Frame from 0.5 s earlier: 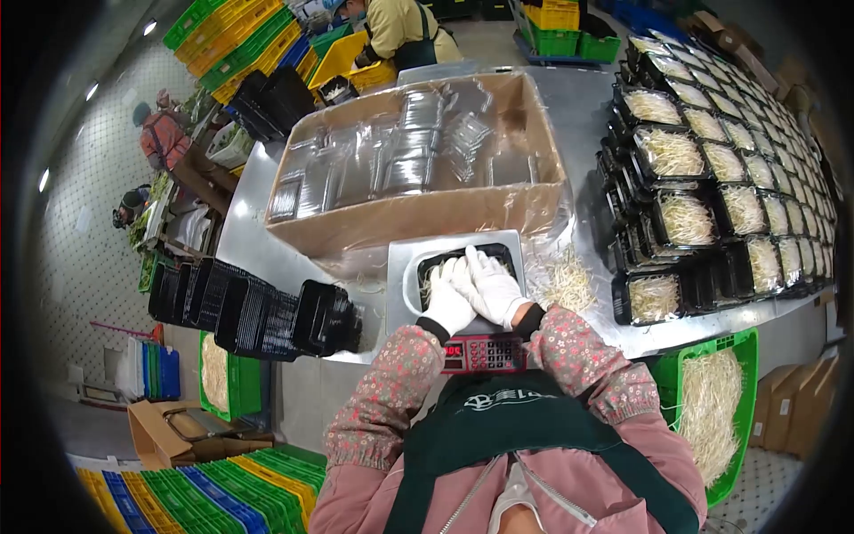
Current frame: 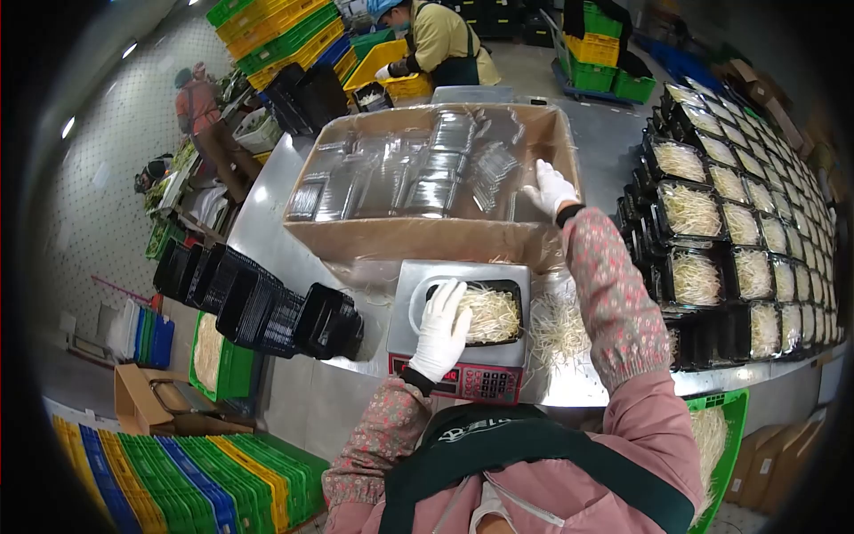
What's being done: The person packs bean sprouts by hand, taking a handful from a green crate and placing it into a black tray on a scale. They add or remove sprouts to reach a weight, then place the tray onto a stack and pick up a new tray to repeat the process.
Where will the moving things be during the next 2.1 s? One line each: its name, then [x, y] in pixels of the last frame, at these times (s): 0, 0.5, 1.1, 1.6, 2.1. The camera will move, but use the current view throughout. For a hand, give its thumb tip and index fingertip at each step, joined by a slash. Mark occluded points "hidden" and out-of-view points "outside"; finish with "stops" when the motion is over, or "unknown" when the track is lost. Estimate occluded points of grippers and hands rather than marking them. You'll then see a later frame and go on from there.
clear plastic lid: [534, 207] [534, 196] [479, 313] stops
left hand: [467, 315]/[460, 285] [427, 306]/[428, 286] [437, 322]/[441, 310] [433, 297]/[435, 292] [437, 343]/[437, 336]
right hand: [528, 184]/[536, 164] [545, 181]/[545, 171] [523, 315]/[527, 283] [505, 286]/[508, 289] [518, 335]/[527, 333]

